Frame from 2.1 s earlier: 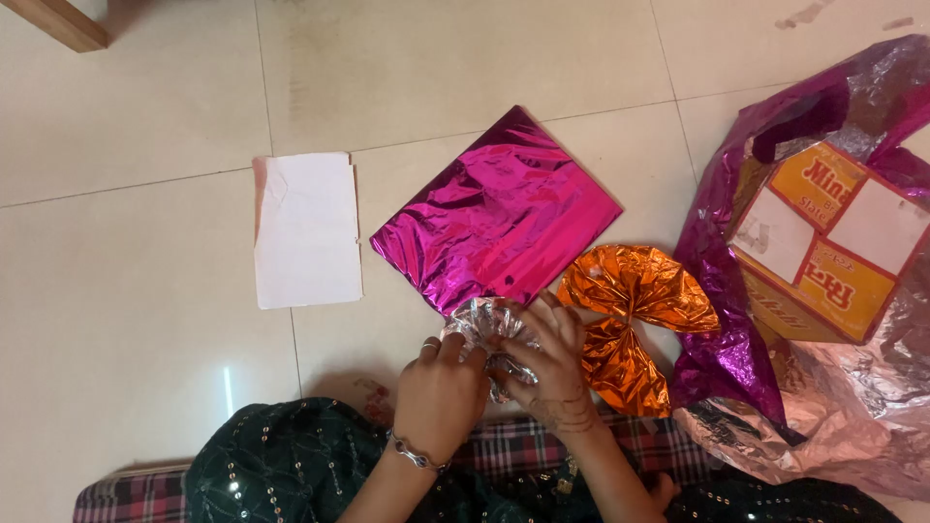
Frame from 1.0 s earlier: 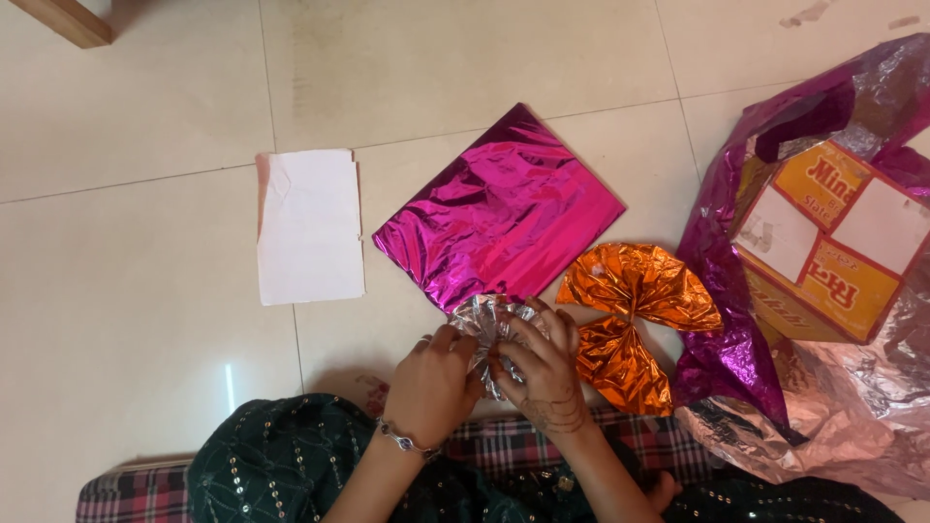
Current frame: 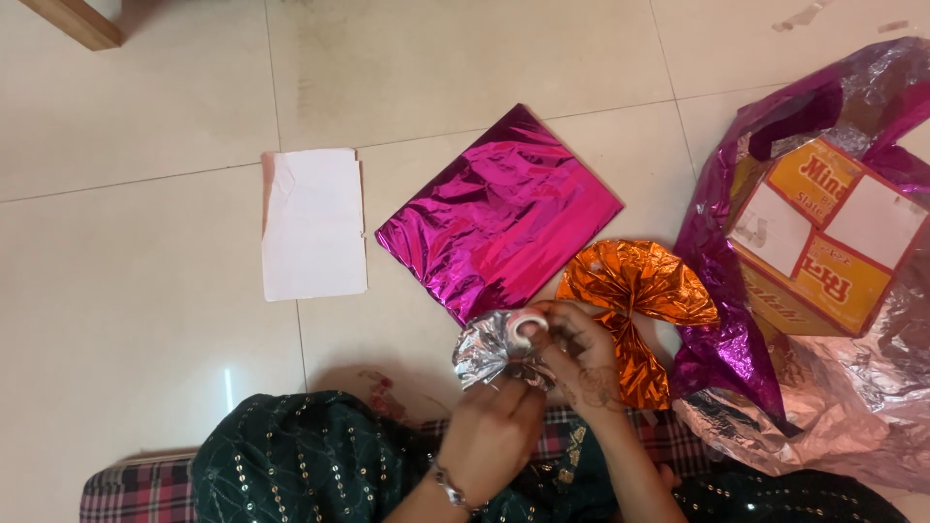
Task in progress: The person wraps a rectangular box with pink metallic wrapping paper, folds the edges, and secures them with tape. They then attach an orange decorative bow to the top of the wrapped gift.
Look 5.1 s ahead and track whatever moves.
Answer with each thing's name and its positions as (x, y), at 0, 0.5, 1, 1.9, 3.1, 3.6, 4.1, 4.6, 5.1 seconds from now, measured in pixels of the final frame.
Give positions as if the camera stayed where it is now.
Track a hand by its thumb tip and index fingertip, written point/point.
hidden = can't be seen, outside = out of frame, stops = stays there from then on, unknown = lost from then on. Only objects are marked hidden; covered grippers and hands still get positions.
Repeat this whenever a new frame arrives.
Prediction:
round pleated foil rosette, orange with silver back: (503, 354) (536, 298) (543, 299) (569, 311) (545, 330) (527, 338) (527, 338) (531, 342) (523, 337)
small white tape roll: (527, 328) (575, 296) (585, 296) (591, 296) (575, 311) (579, 310) (611, 392) (589, 387) (566, 382)
small razor blade: hidden hidden hidden (543, 311) hidden hidden hidden (407, 330) (407, 330)
left hand: (532, 420)/(537, 403) (527, 388)/(528, 364) (528, 381)/(518, 359) (548, 315)/(552, 319) (558, 325)/(561, 310) (554, 329)/(559, 317) (417, 322)/(410, 312) (517, 374)/(523, 341) (521, 369)/(524, 332)
right hand: (530, 334)/(530, 313) (573, 303)/(578, 288) (585, 300)/(586, 289) (593, 300)/(589, 291) (585, 315)/(577, 303) (587, 312)/(578, 305) (624, 399)/(609, 386) (587, 355)/(588, 333) (566, 349)/(572, 335)

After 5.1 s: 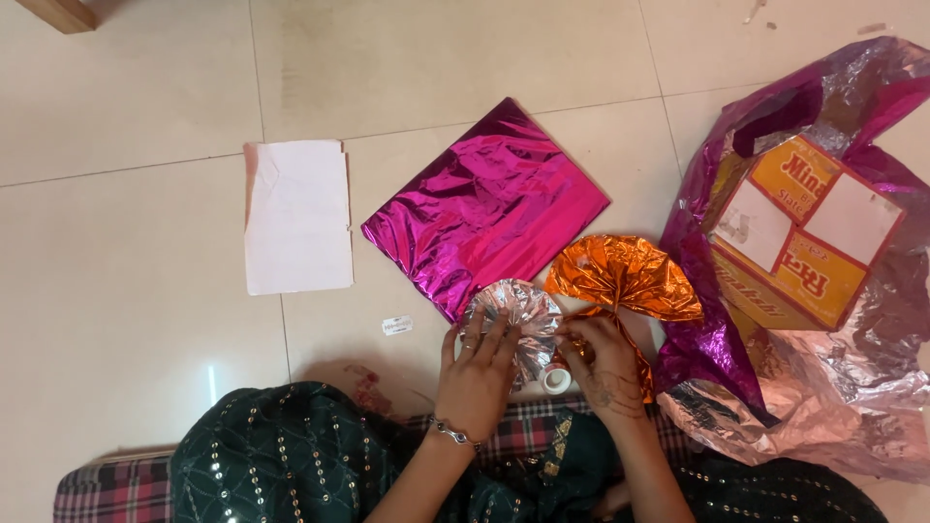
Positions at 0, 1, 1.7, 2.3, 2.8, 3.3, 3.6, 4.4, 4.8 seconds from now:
round pleated foil rosette, orange with silver back: (513, 333) (509, 331) (512, 339) (504, 339) (498, 346) (501, 346) (505, 350) (492, 348) (486, 349)
left hand: (511, 364)/(514, 328) (505, 363)/(508, 327) (529, 354)/(543, 331) (534, 350)/(536, 338) (538, 357)/(543, 349) (528, 351)/(537, 345) (524, 349)/(525, 342) (476, 356)/(478, 350) (461, 360)/(461, 356)
right hand: (555, 344)/(561, 330) (549, 346)/(553, 329) (553, 355)/(550, 341) (547, 368)/(544, 346) (540, 376)/(550, 334) (543, 376)/(552, 333) (547, 372)/(553, 334) (523, 360)/(522, 342) (509, 361)/(510, 341)

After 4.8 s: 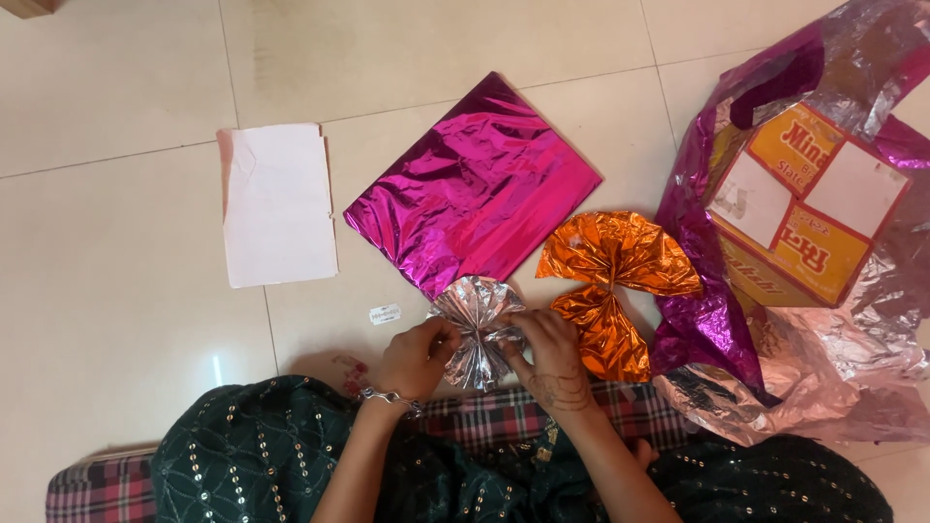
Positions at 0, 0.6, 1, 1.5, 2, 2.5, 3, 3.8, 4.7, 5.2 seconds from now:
right hand: (500, 343)/(501, 323) (484, 361)/(478, 337) (497, 347)/(500, 323) (530, 335)/(492, 320) (497, 347)/(489, 325) (483, 348)/(487, 328) (485, 346)/(490, 328) (496, 359)/(470, 343) stops

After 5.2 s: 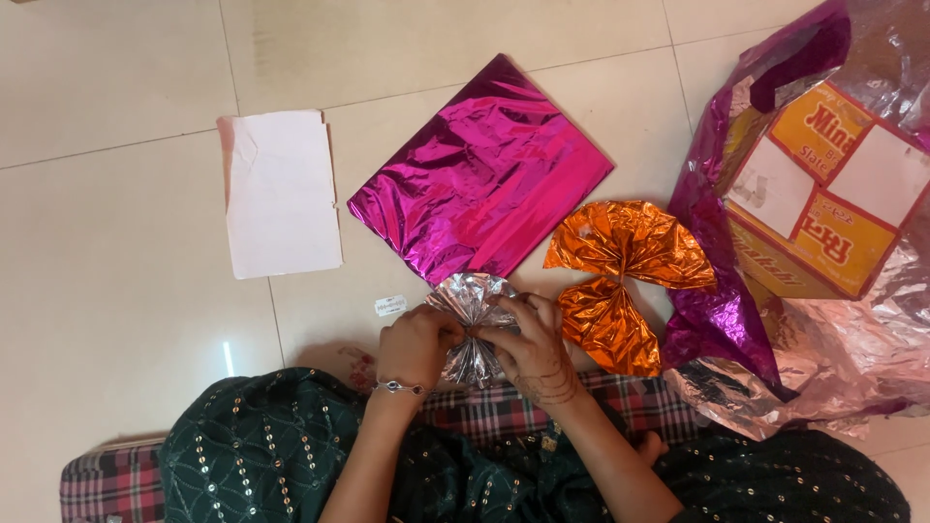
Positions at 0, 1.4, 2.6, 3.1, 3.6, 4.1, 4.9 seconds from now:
round pleated foil rosette, orange with silver back: (472, 328) (476, 328) (487, 303) (498, 296) stops
left hand: (453, 335)/(456, 333) (458, 326)/(462, 326) (468, 320)/(454, 300) (486, 320)/(475, 298) (488, 322)/(483, 301) (496, 321)/(488, 309) (492, 308)/(493, 307)
right hand: (504, 345)/(478, 329) (505, 346)/(482, 327) (534, 312)/(543, 274) (530, 313)/(530, 289) stops

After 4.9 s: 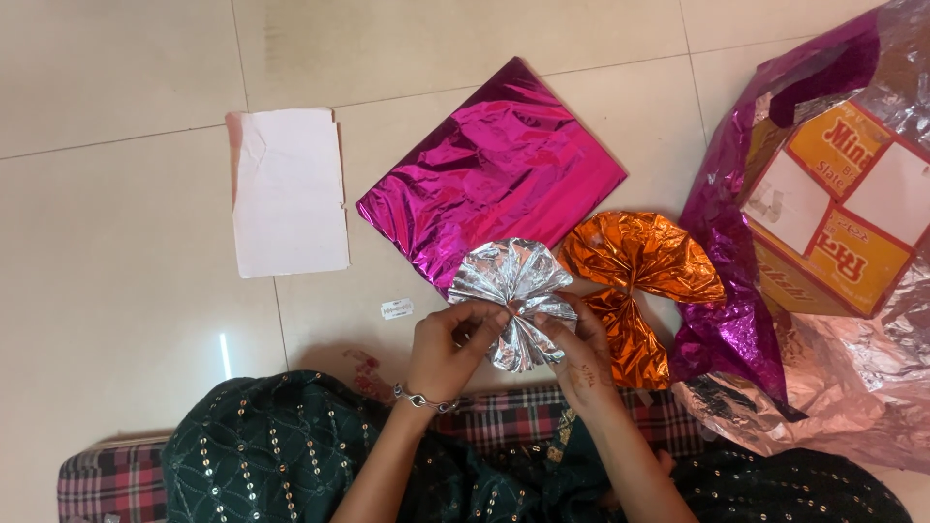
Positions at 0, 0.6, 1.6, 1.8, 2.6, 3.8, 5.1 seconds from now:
round pleated foil rosette, orange with silver back: (514, 305) (515, 306) (518, 303) (520, 303) (523, 306) (526, 281) (520, 109)
left hand: (502, 317)/(503, 315) (504, 328)/(502, 316) (498, 319)/(497, 306) (499, 317)/(498, 306) (505, 315)/(495, 306) (510, 302)/(513, 280) (513, 117)/(514, 124)
right hand: (542, 321)/(545, 295) (545, 322)/(547, 295) (544, 322)/(548, 298) (545, 324)/(550, 302) (545, 324)/(551, 310) (623, 316)/(576, 284) (592, 95)/(565, 65)

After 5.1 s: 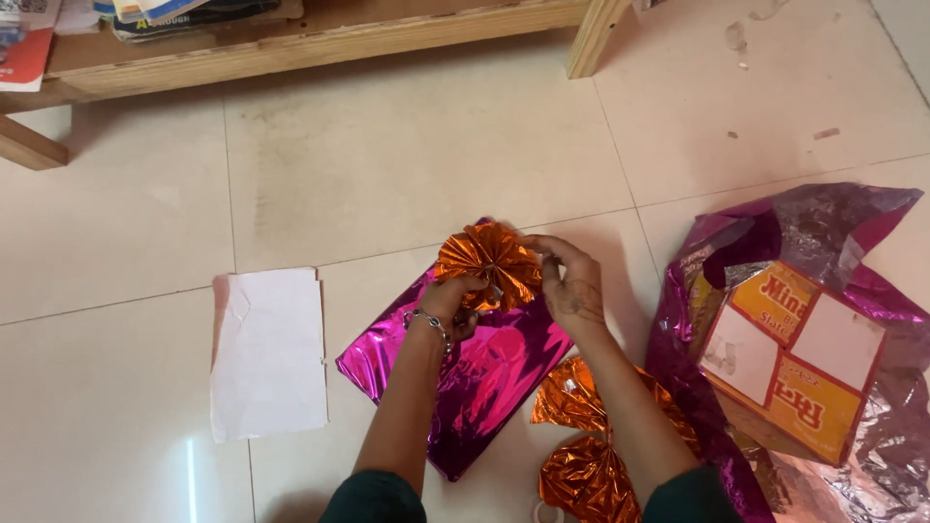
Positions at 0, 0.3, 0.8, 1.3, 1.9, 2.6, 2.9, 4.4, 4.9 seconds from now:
flat gift wrapped in pink metallic paper: (465, 347) (465, 347) (465, 347) (465, 347) (465, 347) (465, 347) (461, 332) (444, 313) (444, 313)
left hand: (483, 278)/(485, 282) (486, 281)/(486, 289) (487, 281)/(485, 286) (461, 314)/(452, 324) (454, 377)/(453, 362) (405, 427)/(396, 399) (385, 426)/(383, 399) (532, 467)/(539, 433) (602, 436)/(584, 406)
right hand: (550, 264)/(524, 242) (544, 269)/(525, 251) (491, 274)/(488, 266) (487, 274)/(488, 268) (517, 271)/(505, 251) (515, 439)/(513, 408) (506, 404)/(510, 378) (708, 447)/(766, 419) (750, 432)/(808, 419)

